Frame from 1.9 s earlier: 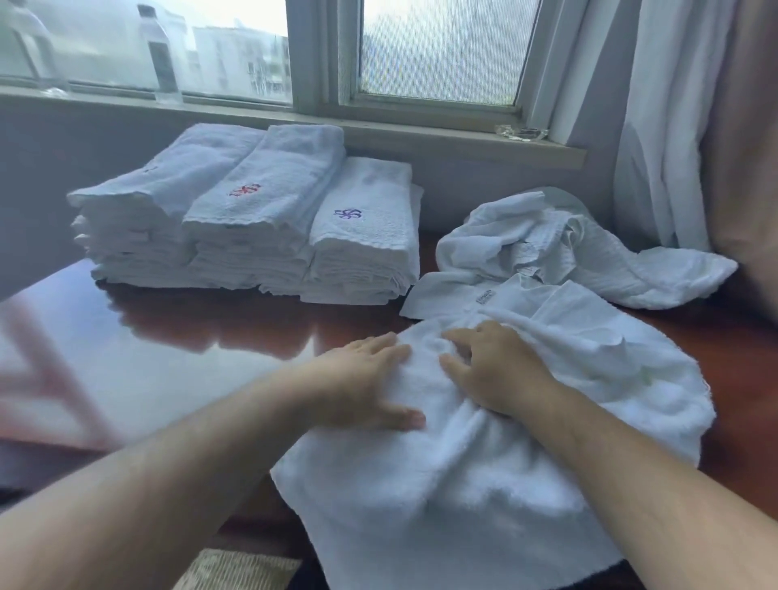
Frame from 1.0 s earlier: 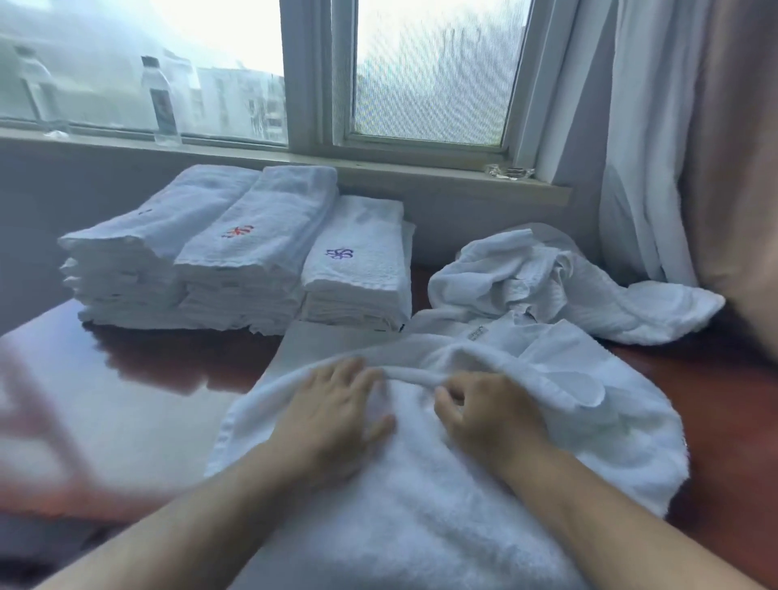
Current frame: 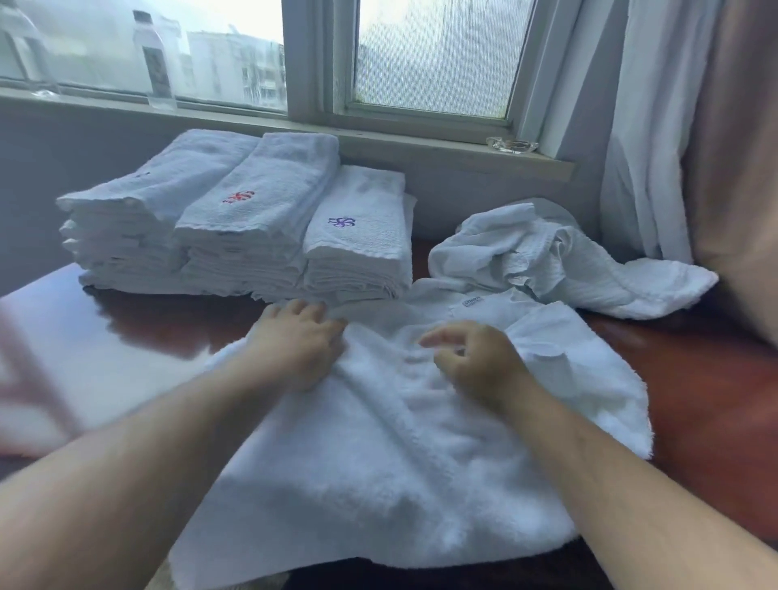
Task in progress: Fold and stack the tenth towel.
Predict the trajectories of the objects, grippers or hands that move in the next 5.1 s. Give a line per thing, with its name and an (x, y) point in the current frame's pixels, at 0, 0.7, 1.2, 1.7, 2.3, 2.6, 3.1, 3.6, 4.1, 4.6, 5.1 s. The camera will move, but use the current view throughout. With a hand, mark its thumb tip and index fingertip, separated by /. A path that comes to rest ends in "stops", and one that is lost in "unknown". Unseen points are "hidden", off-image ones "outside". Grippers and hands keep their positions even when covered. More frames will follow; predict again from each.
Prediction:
white towel with red flower emblem: (419, 426) (377, 415) (398, 412) (402, 400) (406, 436) (413, 432) (435, 437) (459, 416) (464, 423) (460, 413) (474, 438)
left hand: (338, 342)/(341, 320) (534, 394)/(509, 362) (521, 385)/(499, 342) (518, 382)/(493, 338) (508, 394)/(495, 346) (510, 377)/(501, 362) (535, 358)/(548, 363) (508, 343)/(493, 295) (496, 321)/(492, 306) (503, 304)/(497, 290) (539, 375)/(521, 356)
right hand: (438, 347)/(421, 344) (598, 331)/(617, 345) (612, 364)/(590, 361) (709, 419)/(699, 399) (559, 374)/(560, 352) (582, 338)/(595, 360) (562, 293)/(579, 328) (644, 300)/(635, 315) (598, 306)/(611, 341) (691, 291)/(664, 291) (663, 340)/(651, 335)

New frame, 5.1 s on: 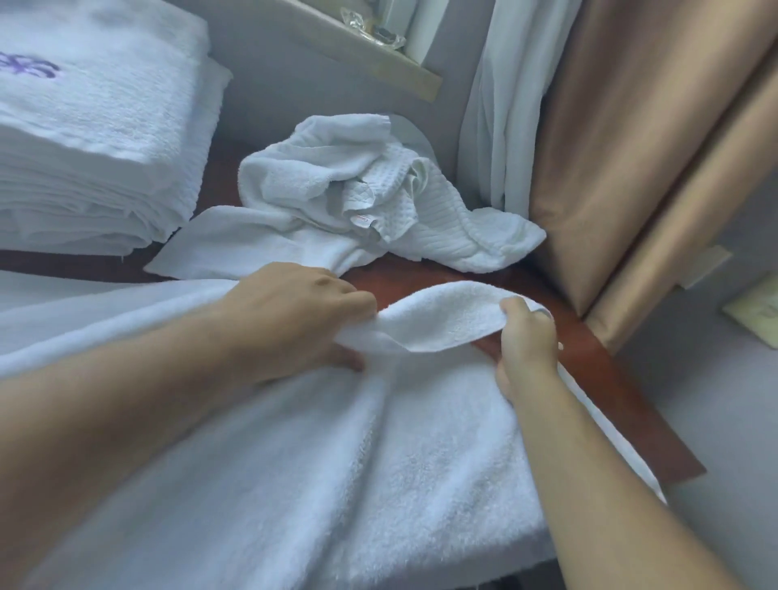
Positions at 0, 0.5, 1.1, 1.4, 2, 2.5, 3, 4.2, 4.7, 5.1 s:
white towel with red flower emblem: (280, 438) (300, 475) (305, 484) (304, 486) (275, 453) (245, 508) (236, 459) (228, 447) (239, 434) (240, 428)
left hand: (368, 357)/(349, 329) (357, 362)/(360, 348) (410, 441)/(420, 419) (414, 441)/(406, 427) (346, 388)/(343, 328) (36, 431)/(58, 343) outside outside outside outside
right hand: (499, 304)/(490, 299) (537, 328)/(518, 319) (595, 376)/(649, 350) (488, 329)/(486, 335) (495, 326)/(490, 328) (101, 426)/(213, 327) (260, 298)/(259, 289) outside outside outside

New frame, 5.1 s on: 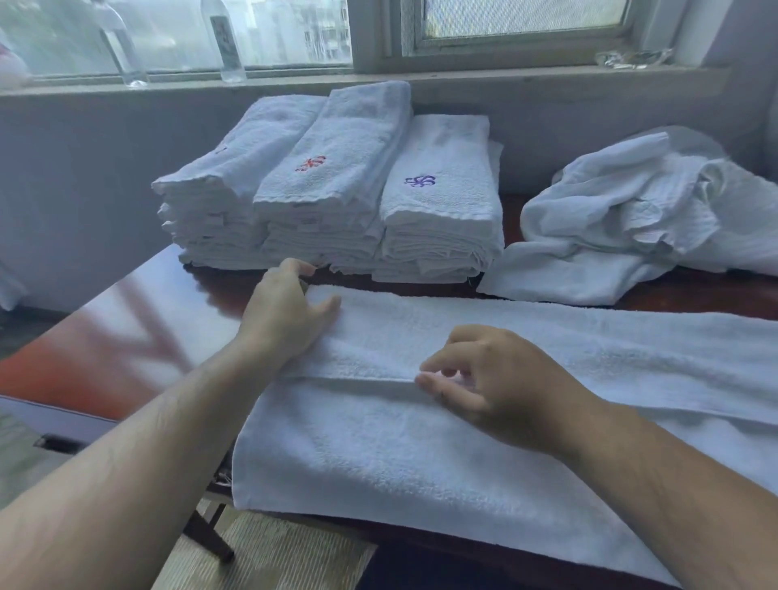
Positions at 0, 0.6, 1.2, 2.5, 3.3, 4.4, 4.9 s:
white towel with red flower emblem: (571, 401) (584, 407) (601, 442) (600, 359) (593, 353) (534, 354) (520, 350)
left hand: (337, 294)/(312, 271) (387, 335)/(378, 298) (333, 524)/(339, 455) (513, 326)/(513, 288) outside/(768, 330) (669, 312)/(612, 316) (620, 324)/(569, 297)
right hand: (419, 373)/(421, 381) (457, 345)/(452, 318) (461, 525)/(430, 472) (612, 380)/(615, 345) outside outside (662, 330)/(685, 306)

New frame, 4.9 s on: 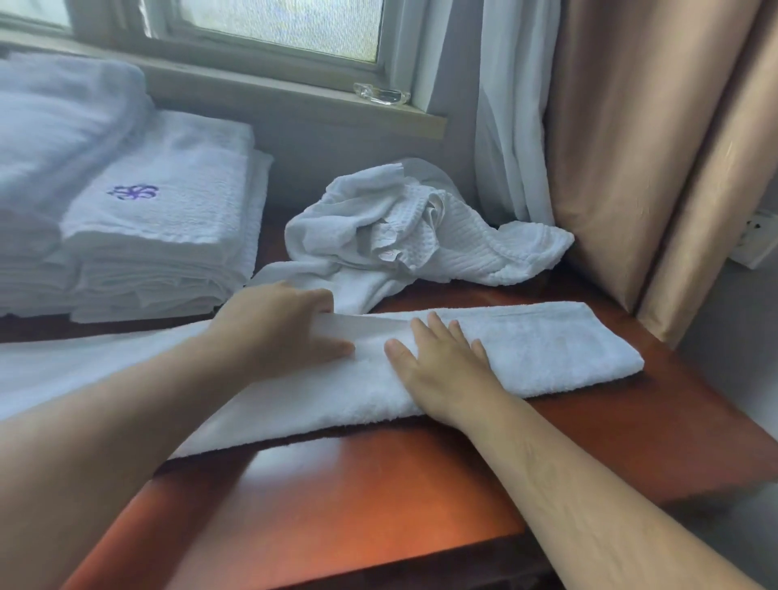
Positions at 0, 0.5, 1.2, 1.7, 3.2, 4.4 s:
white towel with red flower emblem: (267, 383) (290, 372) (344, 373) (330, 394) (447, 370) (522, 353)
left hand: (355, 344)/(314, 320) (295, 366)/(306, 326) outside outside (391, 336)/(405, 294) (498, 350)/(510, 324)
right hand: (391, 343)/(415, 316) (355, 349)/(389, 315) (149, 399)/(168, 351) (128, 423)/(152, 366) (491, 316)/(482, 311) (629, 327)/(624, 337)

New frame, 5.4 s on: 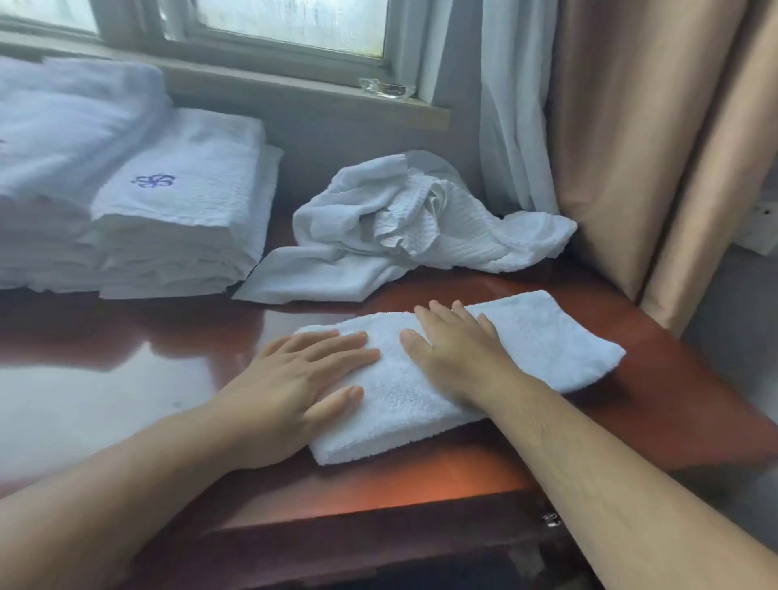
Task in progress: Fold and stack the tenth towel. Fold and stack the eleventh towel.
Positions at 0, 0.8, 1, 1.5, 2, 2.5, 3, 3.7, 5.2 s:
white towel with red flower emblem: (450, 371) (281, 420) (238, 434) (18, 261) (102, 167) (209, 162) (212, 178) (206, 171) (184, 148)
left hand: (359, 388)/(385, 350) (84, 460)/(153, 463) outside/(69, 472) outside (18, 294)/(95, 261) (132, 157)/(157, 169) (131, 137)/(135, 161) (159, 158)/(146, 142) (377, 253)/(380, 237)
right hand: (407, 329)/(414, 307) (172, 561)/(164, 446) (88, 538)/(104, 453) outside outside (219, 4)/(220, 30) (215, 111)/(236, 134) (188, 129)/(200, 120) (426, 223)/(423, 258)

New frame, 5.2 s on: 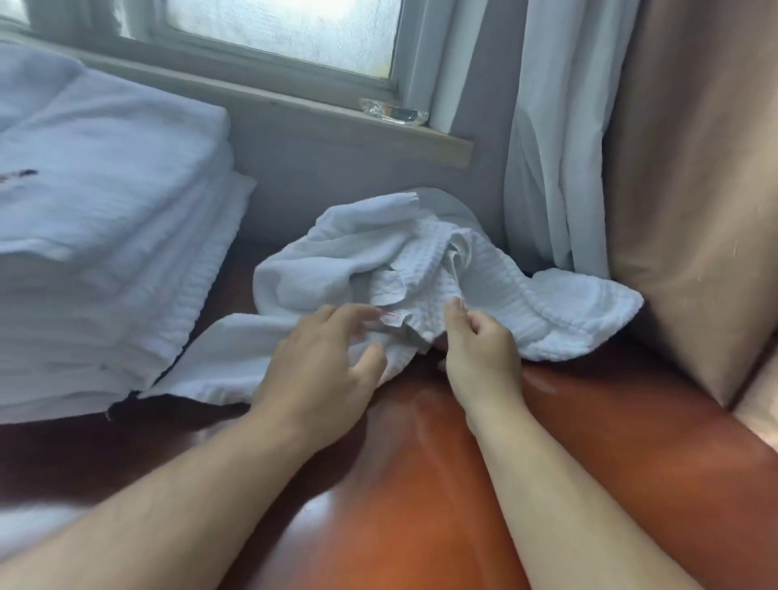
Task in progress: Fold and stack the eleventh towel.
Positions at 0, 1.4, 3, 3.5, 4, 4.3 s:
white waffle-textured towel: (432, 286) (422, 347) hidden (452, 316) (390, 528) (355, 567)
left hand: (380, 340)/(384, 311) (442, 389)/(415, 313) unknown
right hand: (452, 292)/(444, 340) (465, 294)/(482, 298) unknown

